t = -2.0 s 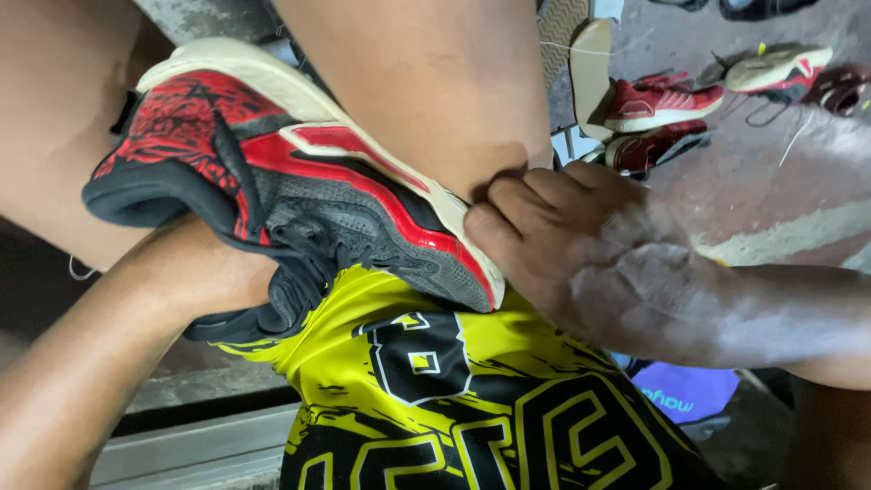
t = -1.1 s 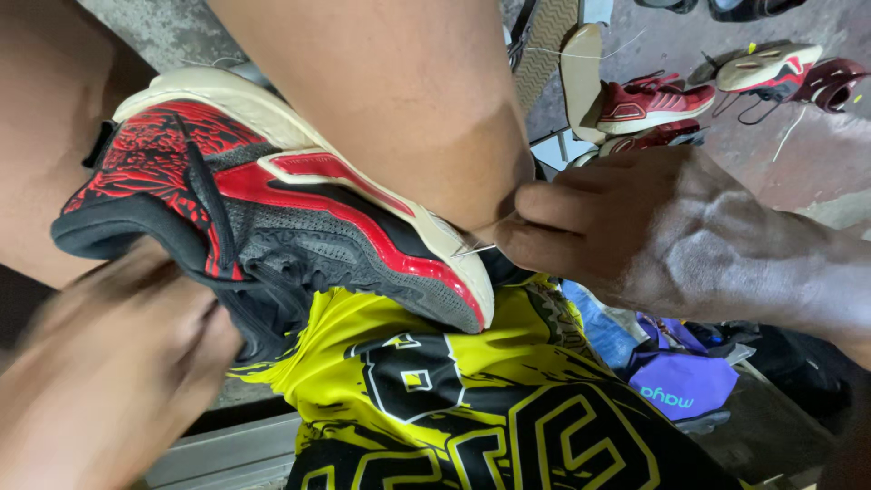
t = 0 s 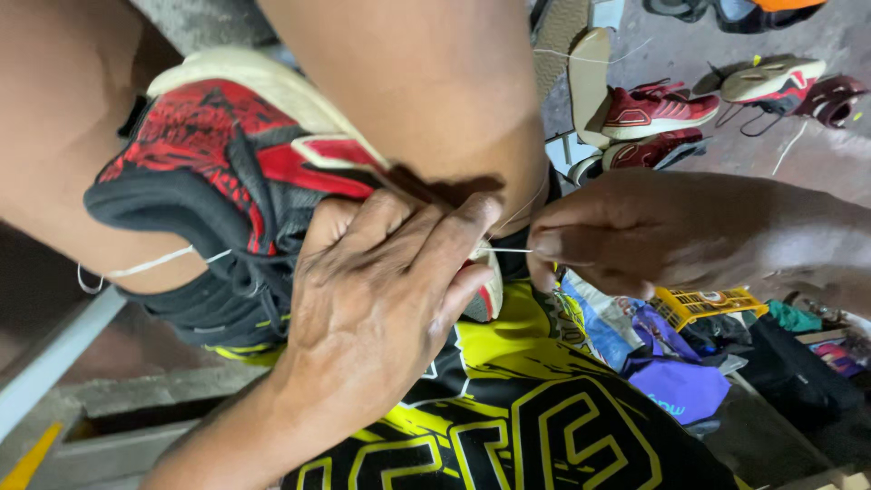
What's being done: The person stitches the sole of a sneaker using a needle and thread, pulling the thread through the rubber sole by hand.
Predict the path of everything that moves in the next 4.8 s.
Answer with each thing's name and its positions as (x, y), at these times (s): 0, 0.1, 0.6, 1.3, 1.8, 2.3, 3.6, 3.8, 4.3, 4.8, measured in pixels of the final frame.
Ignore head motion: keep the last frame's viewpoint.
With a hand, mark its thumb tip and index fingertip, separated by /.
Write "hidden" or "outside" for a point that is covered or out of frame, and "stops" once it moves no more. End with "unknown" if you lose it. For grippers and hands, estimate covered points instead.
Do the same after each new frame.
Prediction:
red, black and grey sneaker with cream sole: (283, 184) (287, 185) (269, 178) (315, 176) (308, 186) (285, 193) (344, 191) (345, 192) (334, 186) (299, 195)
stitching awl needle: (512, 250) (514, 248) (549, 220) hidden hidden hidden (512, 237) (510, 238) (517, 242) (523, 240)
white thread: (147, 265) (149, 265) (153, 275) (194, 247) (202, 254) (607, 113) (220, 208) (136, 220) (52, 225) (168, 255)
left hand: (484, 281)/(488, 198) (482, 281)/(485, 198) (481, 288)/(472, 181) (462, 235)/(472, 197) (499, 299)/(512, 175) (491, 321)/(467, 147) (136, 238)/(98, 306) outside (295, 254)/(265, 232) (117, 272)/(89, 309)
right hand: (539, 250)/(546, 281) (554, 264)/(564, 273) (610, 252)/(604, 212) (512, 269)/(513, 217) (514, 275)/(522, 263) (799, 20)/(795, 5) (463, 278)/(479, 207) (465, 280)/(478, 210) (465, 284)/(472, 208) (544, 307)/(519, 196)

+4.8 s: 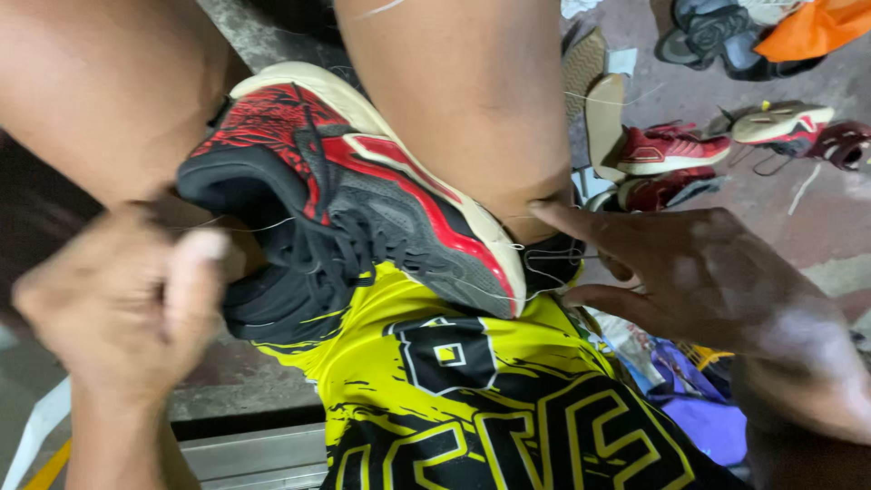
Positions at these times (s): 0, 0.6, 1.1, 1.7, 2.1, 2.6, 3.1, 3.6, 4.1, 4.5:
red, black and grey sneaker with cream sole: (357, 191) (390, 194) (389, 191) (366, 197) (400, 196) (369, 191) (347, 174) (323, 147) (360, 170) (362, 179)
stitching awl needle: (553, 242) (557, 243) (616, 218) (580, 241) (557, 256) (605, 242) (515, 225) (431, 166) (548, 209) (532, 269)
white thread: (252, 226) (305, 205) (297, 205) (191, 215) (227, 204) (561, 229) (446, 223) (458, 39) (507, 175) (516, 217)
left hand: (204, 241)/(175, 272) (270, 215)/(232, 217) (254, 219)/(219, 204) (73, 212)/(46, 216) (343, 230)/(326, 219) (312, 225)/(284, 248) (306, 257)/(289, 256) (325, 250)/(321, 239) (329, 300)/(329, 201) (373, 309)/(371, 235)
right hand: (571, 304)/(550, 201) (554, 271)/(563, 244) (640, 202)/(640, 163) (569, 241)/(573, 213) (542, 278)/(543, 217) (602, 235)/(595, 251) (478, 247)/(503, 261) (379, 189)/(419, 205) (515, 233)/(546, 205) (487, 313)/(529, 275)

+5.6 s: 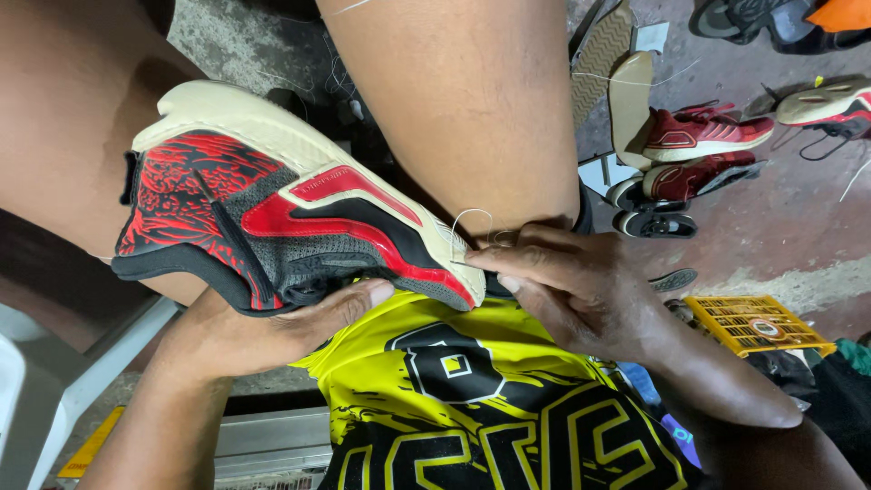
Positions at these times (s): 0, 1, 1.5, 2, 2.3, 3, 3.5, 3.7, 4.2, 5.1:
red, black and grey sneaker with cream sole: (293, 211) (281, 200) (278, 206) (278, 202) (286, 197) (282, 194) (278, 198) (279, 197) (273, 193) (296, 200)
stitching awl needle: (463, 260) (549, 217) (455, 254) (455, 251) (453, 239) (441, 244) (441, 251) (437, 252) hidden hidden
white thread: (470, 222) (450, 197) hidden hidden hidden (104, 261) (104, 261) (104, 261) (104, 261) (190, 318)
left hand: (375, 295)/(375, 271) (372, 288)/(374, 251) (375, 286)/(377, 255) (371, 289)/(376, 259) (388, 269)/(379, 249) (392, 284)/(391, 254) (388, 301)/(384, 265) (394, 297)/(395, 263) (386, 296)/(371, 266) (233, 351)/(219, 318)
right hand: (519, 279)/(477, 249) (556, 235)/(554, 232) (520, 274)/(473, 247) (515, 272)/(471, 244) (518, 275)/(474, 235) (495, 287)/(471, 248) (486, 290)/(463, 259) (469, 279)/(468, 264) (481, 282)/(481, 259) (476, 267)/(485, 266)

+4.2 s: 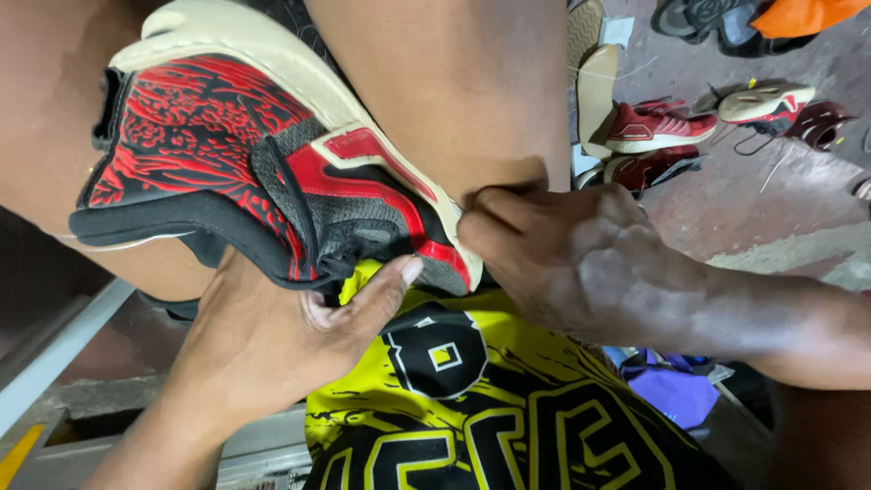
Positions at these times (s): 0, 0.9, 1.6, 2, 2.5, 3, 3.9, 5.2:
red, black and grey sneaker with cream sole: (275, 161) (300, 170) (332, 165) (307, 157) (293, 162) (286, 168) (278, 171) (284, 160)
stitching awl needle: hidden hidden (482, 230) (471, 237) (469, 236) (468, 232) (460, 234) (477, 224)
white thread: (102, 246) (189, 298) (258, 268) (226, 258) (185, 245) (143, 231) hidden (137, 223)
left hand: (400, 278)/(381, 246) (231, 339)/(212, 302) (210, 298)/(182, 286) (259, 239)/(244, 243) (324, 241)/(341, 215) (335, 264)/(345, 225) (327, 268)/(340, 228) (335, 229)/(338, 210)
right hand: (495, 265)/(496, 241) (496, 248)/(506, 246) (509, 249)/(502, 230) (505, 253)/(506, 241) (505, 257)/(495, 234) (511, 245)/(499, 228) (484, 251)/(487, 241) (485, 241)/(522, 219)

